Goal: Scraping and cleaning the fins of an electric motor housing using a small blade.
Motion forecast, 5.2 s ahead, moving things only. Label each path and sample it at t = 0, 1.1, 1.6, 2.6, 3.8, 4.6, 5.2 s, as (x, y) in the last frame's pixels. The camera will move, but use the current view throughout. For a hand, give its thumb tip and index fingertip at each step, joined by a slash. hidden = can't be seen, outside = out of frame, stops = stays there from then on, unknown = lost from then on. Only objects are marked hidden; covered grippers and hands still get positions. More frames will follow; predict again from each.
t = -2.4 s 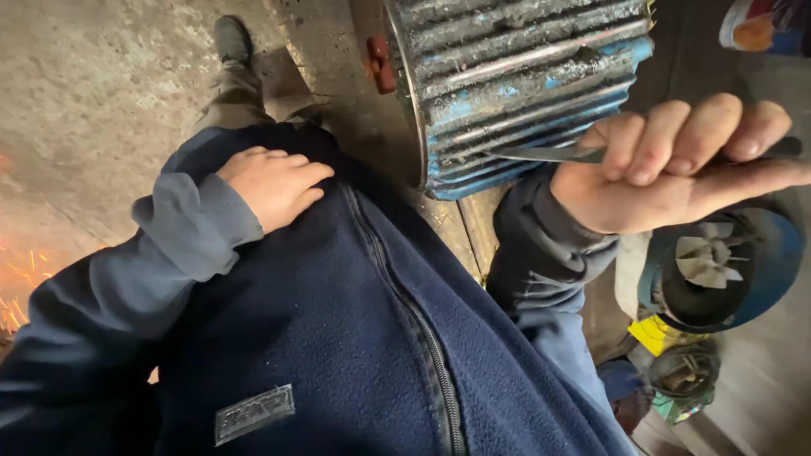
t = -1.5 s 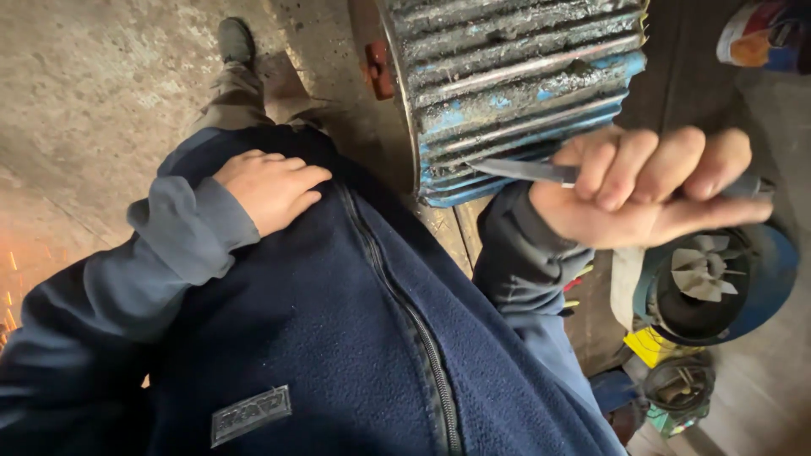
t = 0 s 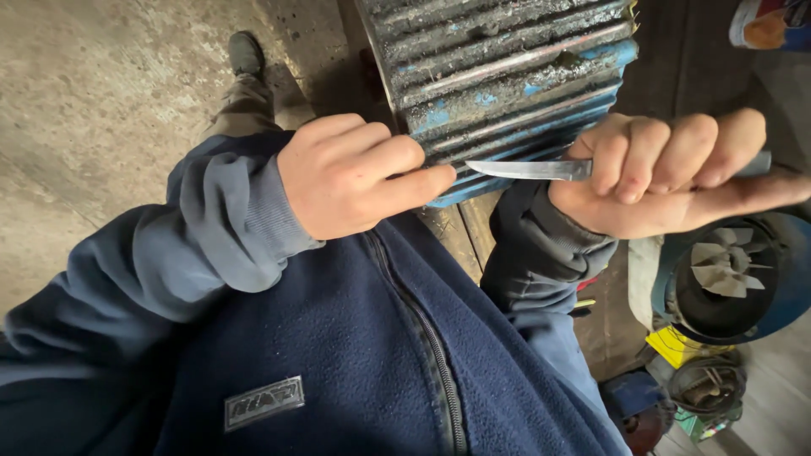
small knife with dark handle: (608, 167) (414, 233) (457, 215) (429, 234) (443, 216) (481, 199) (452, 216)
left hand: (410, 183)/(448, 169) (338, 284)/(429, 240) (244, 200)/(298, 185) (250, 197)/(292, 182) (260, 205)/(302, 193) (242, 205)/(282, 188) (238, 203)/(278, 186)
right hand: (810, 194)/(711, 176) (400, 246)/(427, 218) (450, 194)/(450, 230) (418, 206)/(415, 243) (429, 196)/(435, 239) (467, 200)/(478, 200) (438, 209)/(446, 261)

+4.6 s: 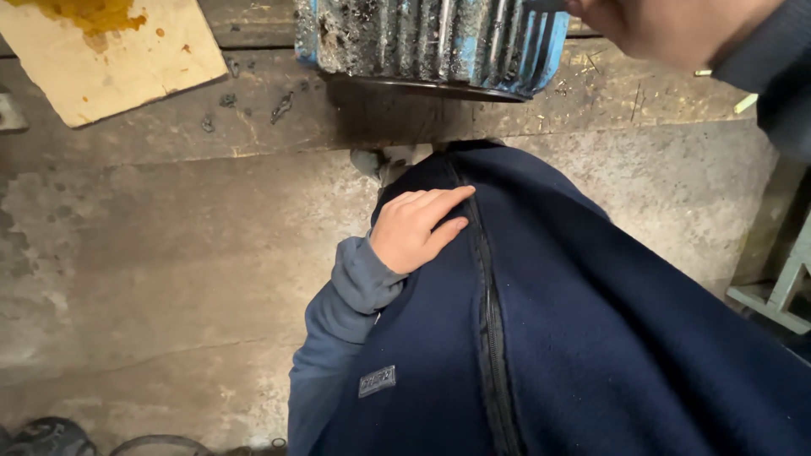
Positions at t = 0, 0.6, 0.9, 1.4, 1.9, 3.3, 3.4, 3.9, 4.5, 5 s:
small knife with dark handle: (583, 6) (580, 50) (588, 25) (604, 71) (583, 92) (557, 96) (557, 97) (552, 101) (510, 141) (489, 133)
left hand: (464, 224)/(467, 191) (461, 226)/(465, 193) (463, 227)/(468, 195) (456, 226)/(462, 195) (452, 225)/(460, 192) (465, 215)/(474, 181) (466, 214)/(474, 181) (468, 214)/(476, 180) (460, 212)/(470, 177) (432, 234)/(447, 202)
right hand: (573, 25)/(583, 9) (562, 63)/(625, 77) (558, 58)/(607, 64) (570, 78)/(641, 83) (542, 94)/(598, 108) (527, 99)/(581, 101) (529, 101)/(582, 101) (529, 103)/(578, 99) (512, 139)/(501, 142) (497, 132)/(478, 130)

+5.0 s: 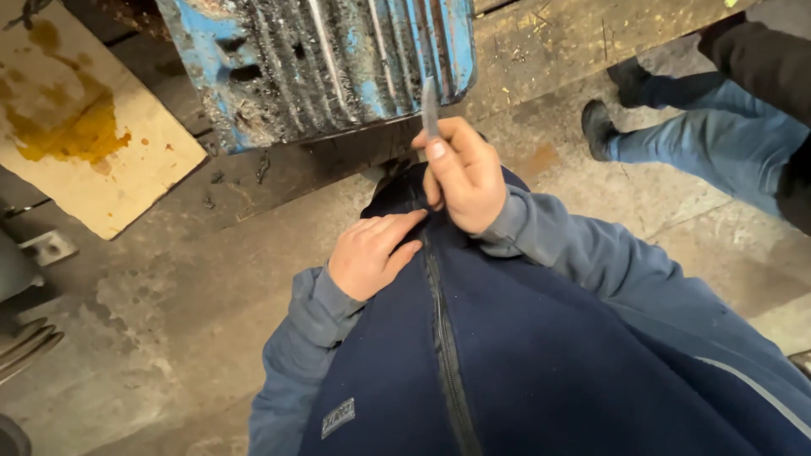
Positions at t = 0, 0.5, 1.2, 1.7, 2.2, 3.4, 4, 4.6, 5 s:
small knife with dark handle: (433, 142) (451, 158) (499, 101) (493, 99) (490, 121) (470, 184) (519, 152) (590, 55) outside
left hand: (417, 247)/(421, 214) (407, 250)/(410, 219) (419, 249)/(423, 217) (426, 250)/(426, 218) (423, 251)/(427, 220) (442, 231)/(439, 202) (493, 182)/(484, 172) (517, 136)/(530, 141) (447, 168)/(456, 176)
right hand: (439, 140)/(425, 141) (445, 131)/(430, 131) (511, 115)/(495, 91) (512, 112)/(498, 98) (520, 135)/(471, 89) (489, 185)/(448, 162) (522, 167)/(507, 161) (674, 19)/(600, 54) outside

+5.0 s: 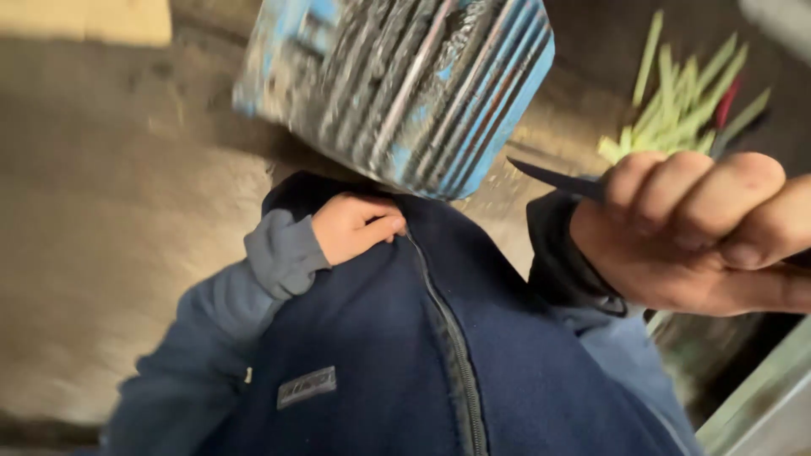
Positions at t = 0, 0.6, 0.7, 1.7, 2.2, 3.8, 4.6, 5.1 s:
small knife with dark handle: (621, 193) (495, 206) (457, 264) (388, 326) (413, 371) (506, 166) (521, 158) (521, 158)
flathead screwdriver: hidden hidden hidden hidden hidden hidden (653, 206) (461, 270)
left hand: (397, 225)/(398, 235) (274, 212)/(286, 207) (262, 213)/(276, 209) (285, 230)/(320, 210) (305, 245)/(309, 244) (459, 193)/(457, 193) (539, 241)/(534, 220) (438, 290)/(452, 267)
right hand: outside/(729, 240) (551, 329)/(491, 232) (511, 379)/(442, 273) (426, 401)/(368, 336) (437, 428)/(399, 375) (623, 218)/(617, 223) (630, 242)/(613, 242) (461, 300)/(469, 267)

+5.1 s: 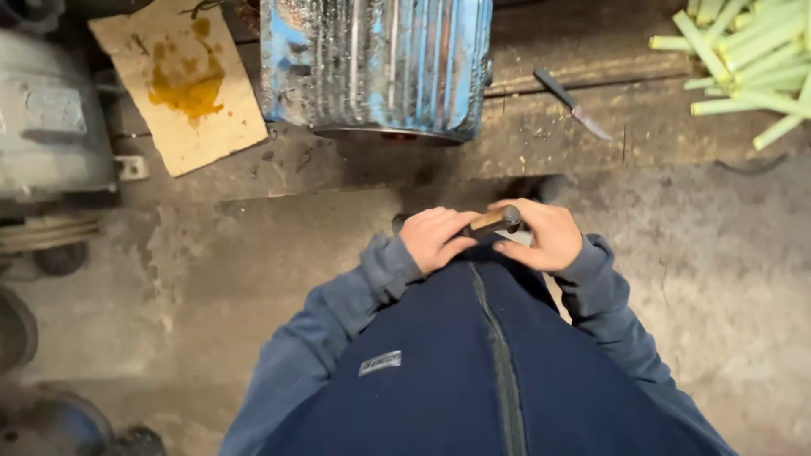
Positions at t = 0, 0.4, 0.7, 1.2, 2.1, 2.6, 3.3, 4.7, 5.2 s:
flathead screwdriver: (488, 223) (407, 223) (399, 229) (348, 243) (337, 234) (333, 220) (329, 206) (328, 177) (329, 185)
left hand: (474, 251)/(478, 224) (394, 235)/(408, 211) (388, 235)/(405, 218) (337, 251)/(363, 236) (340, 245)/(360, 222) (339, 236)/(356, 207) (331, 228)/(349, 186) (318, 211)/(340, 166) (314, 223)/(340, 182)
right hand: (497, 252)/(494, 217) (422, 255)/(429, 221) (412, 275)/(420, 236) (345, 296)/(373, 268) (330, 272)/(352, 250) (326, 252)/(348, 231) (318, 235)/(342, 215) (317, 200)/(337, 186) (314, 208)/(340, 193)

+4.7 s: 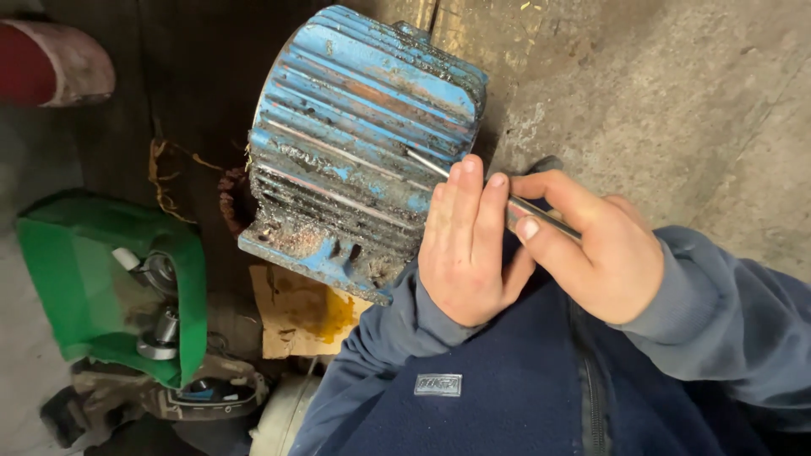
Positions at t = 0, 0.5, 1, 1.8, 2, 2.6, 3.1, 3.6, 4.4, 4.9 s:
flathead screwdriver: (497, 196) (504, 201) (496, 197) (532, 188) (554, 173) (463, 143) (587, 142) (664, 148) (705, 167) (670, 157)
blue finned electric motor housing: (361, 149) (361, 149) (361, 149) (361, 149) (361, 149) (361, 149) (380, 148) (368, 122) (350, 115) (463, 141)
left hand: (525, 230)/(493, 176) (535, 242)/(509, 186) (533, 233)/(499, 178) (509, 243)/(521, 205) (432, 278)/(425, 247) (387, 129)/(376, 115) (393, 110)/(379, 90) (364, 76)/(346, 64) (347, 65)/(326, 53) outside
right hand: (522, 224)/(514, 192) (527, 233)/(522, 193) (519, 225)/(516, 192) (591, 214)/(556, 182) (616, 194)/(580, 164) (506, 154)/(482, 130) (627, 173)/(602, 141) (693, 179)/(679, 153) (730, 193)/(716, 168) (685, 183)/(677, 162)

